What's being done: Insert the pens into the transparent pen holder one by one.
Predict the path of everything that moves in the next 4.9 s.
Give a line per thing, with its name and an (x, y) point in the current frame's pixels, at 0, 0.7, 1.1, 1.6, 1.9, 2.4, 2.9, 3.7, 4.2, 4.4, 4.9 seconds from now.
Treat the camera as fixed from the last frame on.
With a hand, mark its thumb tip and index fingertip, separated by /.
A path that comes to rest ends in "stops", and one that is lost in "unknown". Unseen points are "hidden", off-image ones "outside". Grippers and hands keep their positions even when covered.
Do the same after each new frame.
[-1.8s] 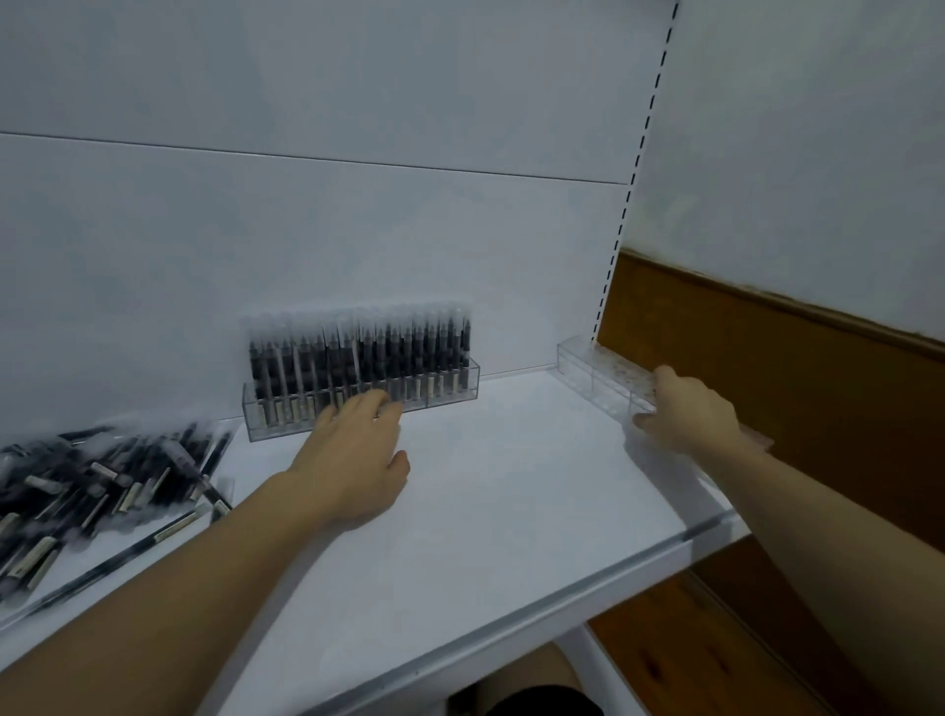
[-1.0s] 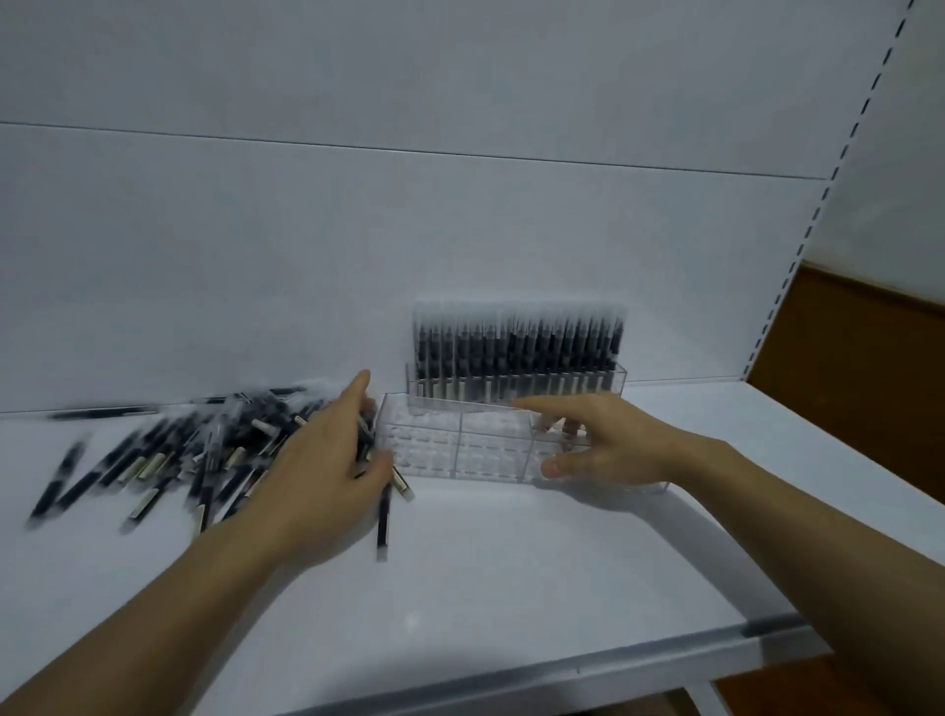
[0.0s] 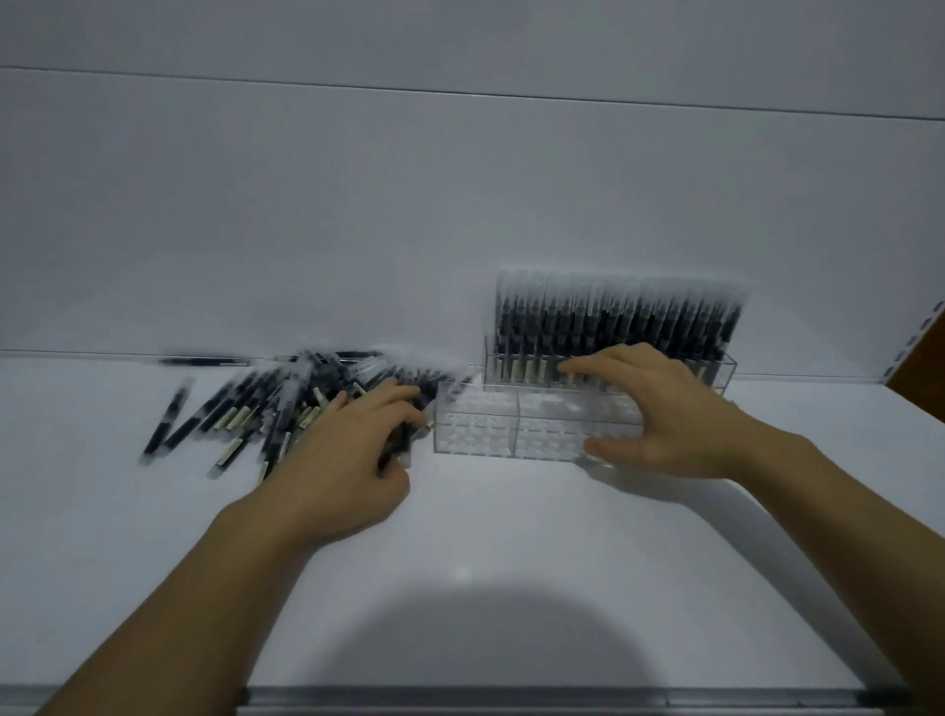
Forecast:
bunch of black pens: (251, 406) (247, 407) (262, 425) (270, 428) (266, 405) (243, 377) (114, 393) (326, 292) (454, 326) (467, 343) (457, 350)
left hand: (399, 466)/(433, 422) (208, 404)/(154, 408) (314, 411)/(252, 385) (310, 426)/(281, 407) (306, 418)/(273, 391) (242, 389)/(237, 369) (124, 407)/(121, 380) (359, 298)/(347, 283) (487, 350)/(475, 310) (496, 383)/(485, 332) (487, 378)/(481, 340)
right hand: (584, 441)/(563, 367) (362, 430)/(349, 420) (347, 450)/(339, 439) (346, 449)/(334, 436) (347, 448)/(336, 439) (341, 444)/(328, 434) (346, 442)/(334, 439) (481, 308)/(460, 302) (564, 281)/(549, 276) (537, 300)/(512, 289) (518, 332)/(515, 321)

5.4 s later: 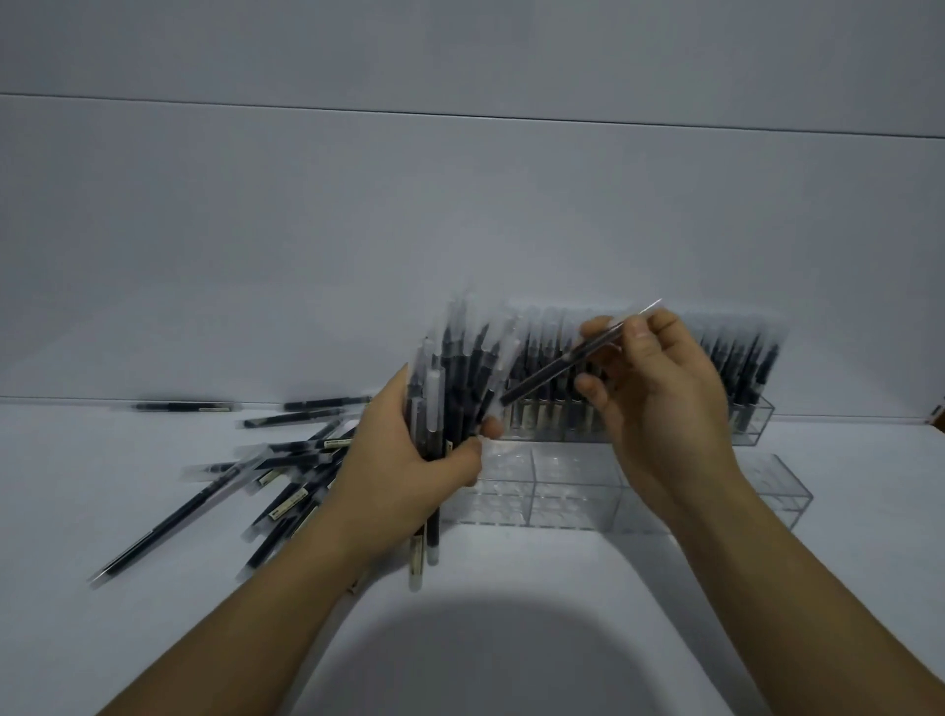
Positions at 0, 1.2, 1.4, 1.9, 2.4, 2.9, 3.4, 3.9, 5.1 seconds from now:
transparent pen holder: (620, 487) (620, 487) (620, 487) (620, 487) (656, 512) (645, 472) (687, 438) (665, 509) (644, 487)
bunch of black pens: (446, 413) (380, 403) (379, 403) (402, 395) (405, 411) (402, 409) (455, 447) (501, 468) (382, 384)
black pen with clear cap: (573, 357) (529, 375) (525, 393) (579, 409) (622, 441) (620, 412) (800, 486) (845, 551) (644, 351)
left hand: (478, 439)/(478, 386) (426, 402)/(409, 385) (424, 403)/(408, 385) (443, 410)/(430, 399) (445, 419)/(432, 405) (444, 414)/(431, 401) (489, 473)/(494, 437) (526, 514)/(533, 477) (428, 386)/(406, 368)
right hand: (622, 326)/(621, 325) (560, 330)/(546, 318) (559, 341)/(545, 336) (539, 478)/(547, 421) (575, 477)/(562, 470) (573, 475)/(595, 426) (730, 377)/(745, 408) (779, 461)/(815, 487) (644, 294)/(607, 304)

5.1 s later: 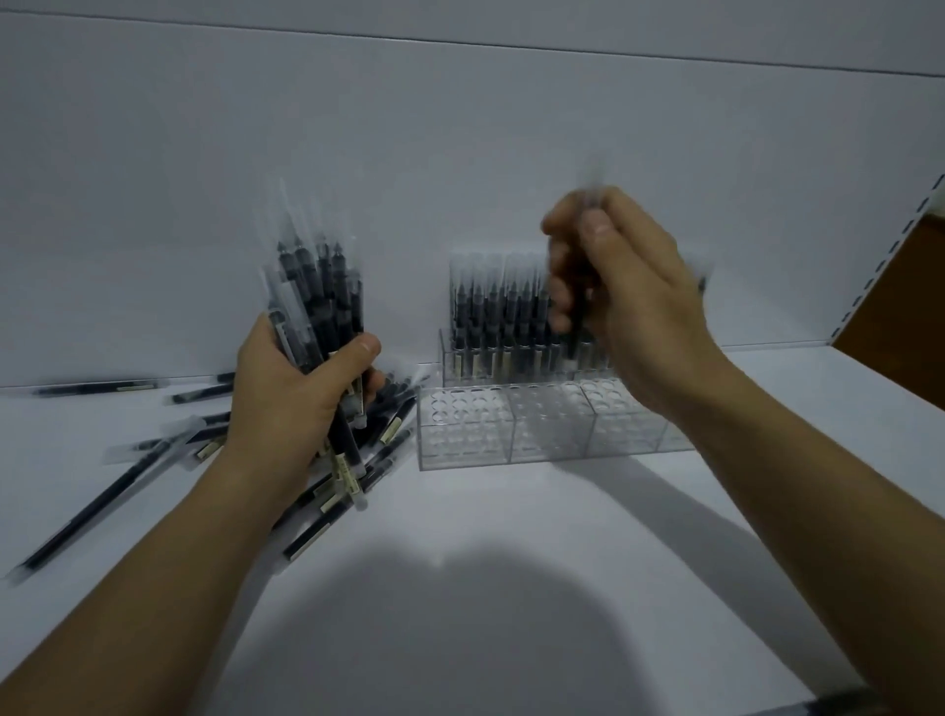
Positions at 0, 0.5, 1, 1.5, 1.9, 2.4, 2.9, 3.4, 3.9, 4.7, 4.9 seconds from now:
bunch of black pens: (320, 340) (326, 342) (311, 335) (324, 341) (350, 355) (325, 355) (320, 345) (321, 353) (364, 367) (363, 376) (348, 367)
black pen with clear cap: (582, 281) (477, 310) (442, 358) (436, 375) stops
black pen with clear cap: hidden hidden hidden hidden (393, 352) (479, 302) (476, 326) (456, 368) stops
black pen with clear cap: hidden hidden hidden hidden hidden hidden hidden hidden (405, 341) (480, 291) (509, 258)
black pen with clear cap: hidden hidden hidden hidden hidden hidden hidden hidden hidden (420, 347) (396, 334)
left hand: (370, 337)/(345, 322) (369, 338)/(345, 327) (360, 332)/(339, 323) (376, 338)/(360, 326) (404, 363)/(386, 342) (373, 349)/(354, 341) (372, 358)/(342, 327) (371, 350)/(357, 336) (414, 383)/(420, 355) (405, 399)/(402, 383) (398, 376)/(391, 370)
right hand: (580, 225)/(545, 237) (512, 259)/(498, 250) (450, 328)/(442, 311) (431, 347)/(436, 324) (424, 311)/(427, 291) (513, 249)/(514, 255) (477, 293)/(489, 278) (443, 346)/(459, 332) (430, 314)/(429, 296) (539, 235)/(533, 240) (544, 248)/(541, 208)

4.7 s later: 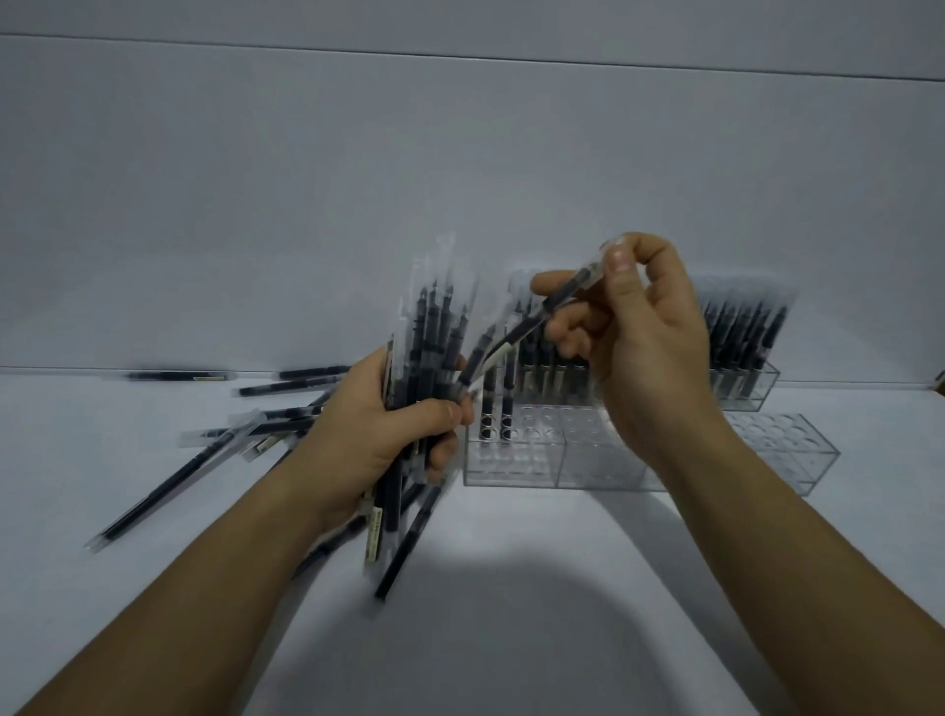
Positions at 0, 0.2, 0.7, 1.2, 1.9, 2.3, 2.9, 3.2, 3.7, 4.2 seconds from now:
bunch of black pens: (419, 387) (405, 376) (380, 366) (379, 368) (420, 384) (420, 385) (447, 399) (451, 405) (433, 395) (423, 391)
black pen with clear cap: (543, 310) (576, 278) (566, 334) (537, 380) (532, 392) stops
black pen with clear cap: (477, 362) (458, 347) (432, 343) (429, 328) (487, 359) (568, 311) (600, 333) (573, 373) (567, 388) (566, 397)
left hand: (459, 413)/(456, 397) (453, 390)/(446, 382) (423, 366)/(415, 345) (421, 358)/(428, 351) (469, 385)/(463, 362) (468, 384)/(464, 365) (510, 417)/(512, 392) (510, 426)/(506, 412) (478, 392)/(476, 374) (481, 390)/(470, 355)
right hand: (609, 255)/(603, 260) (612, 268)/(612, 227) (568, 303)/(579, 296) (517, 357)/(539, 341) (515, 331)/(516, 308) (591, 269)/(575, 268) (591, 295)/(581, 287) (549, 335)/(558, 332) (549, 361)/(560, 362) (495, 352)/(491, 353)

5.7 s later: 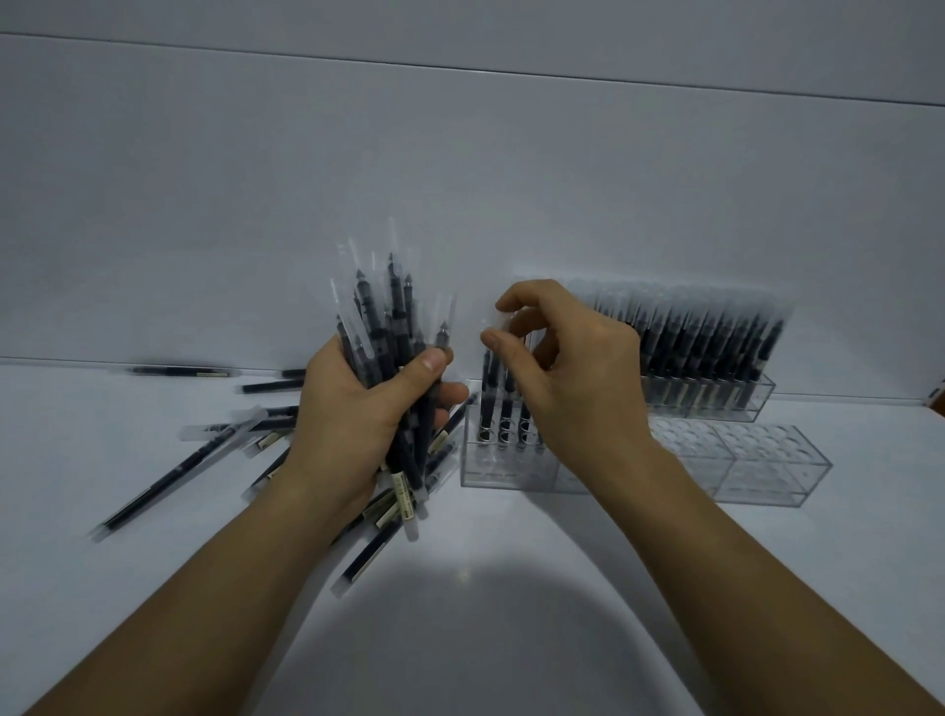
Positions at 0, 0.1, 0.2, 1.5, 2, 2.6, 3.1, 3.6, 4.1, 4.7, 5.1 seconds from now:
bunch of black pens: (393, 372) (391, 369) (388, 368) (393, 377) (401, 382) (406, 383) (429, 401) (433, 397) (408, 380) (407, 367) (428, 394)
black pen with clear cap: (434, 376) (436, 374) (434, 371) (545, 337) (532, 360) (513, 395) (512, 405) stops
black pen with clear cap: hidden hidden hidden hidden hidden hidden (451, 453) (468, 438) (556, 339) (547, 354) (549, 360)
left hand: (440, 351)/(434, 337) (436, 348)/(434, 335) (434, 345)/(433, 333) (439, 353)/(430, 356) (439, 360)/(435, 365) (446, 362)/(444, 371) (486, 394)/(471, 382) (484, 390)/(478, 367) (439, 365)/(445, 369) (451, 360)/(439, 342) (474, 395)/(462, 373)
right hand: (489, 327)/(505, 305) (489, 324)/(508, 305) (492, 325)/(508, 306) (580, 299)/(582, 282) (545, 321)/(559, 286) (510, 355)/(528, 322) (492, 353)/(489, 338) (493, 358)/(494, 362) (586, 297)/(572, 268) (548, 318)/(568, 284) (547, 317)/(556, 277)

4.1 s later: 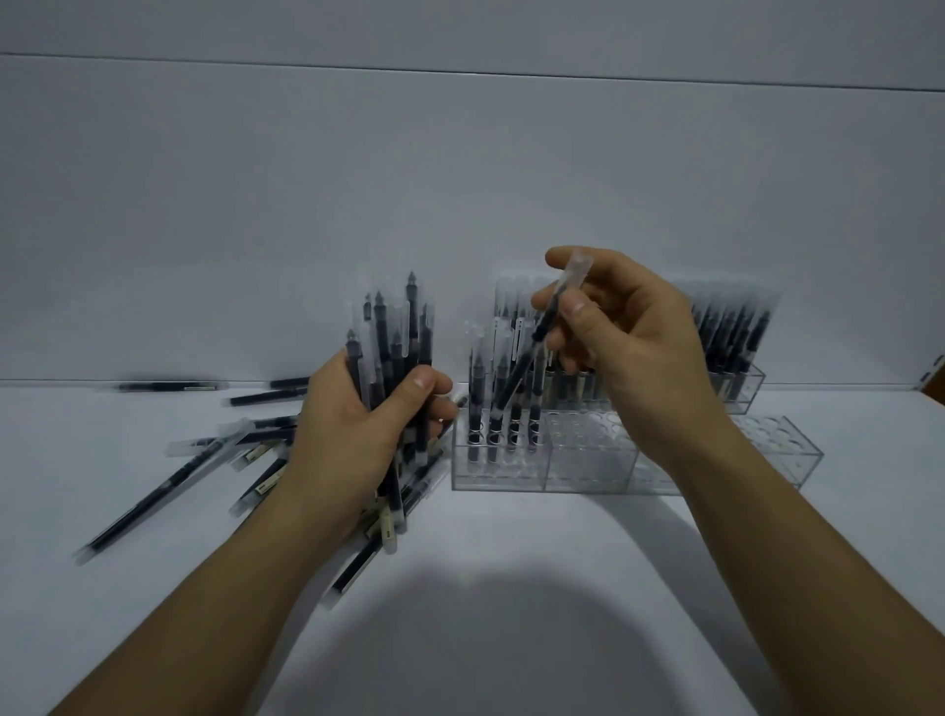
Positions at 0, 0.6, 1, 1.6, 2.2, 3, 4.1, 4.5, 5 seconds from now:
bunch of black pens: (391, 387) (389, 373) (413, 400) (391, 376) (407, 387) (407, 385) (406, 389) (409, 392) (418, 396)
black pen with clear cap: (537, 340) (529, 355) (532, 361) (531, 367) (518, 397) (514, 408) stops
black pen with clear cap: hidden hidden hidden hidden (445, 376) (541, 352) (543, 396) (537, 404) (531, 411)
black pen with clear cap: hidden hidden hidden hidden (436, 346) (444, 347) (450, 354) (467, 357) (486, 380)
left hand: (422, 370)/(429, 374) (432, 365)/(422, 347) (459, 399)/(447, 377) (429, 373)/(421, 355) (438, 377)/(448, 375) (443, 383)/(448, 371) (443, 383)/(446, 373) (444, 386)/(450, 379) (457, 394)/(462, 383)
right hand: (567, 296)/(551, 267) (529, 318)/(548, 284) (528, 317)/(536, 277) (527, 329)/(545, 271) (517, 342)/(526, 325) (574, 286)/(576, 251) (533, 333)/(558, 326) (544, 314)/(551, 312) (524, 322)/(541, 283)

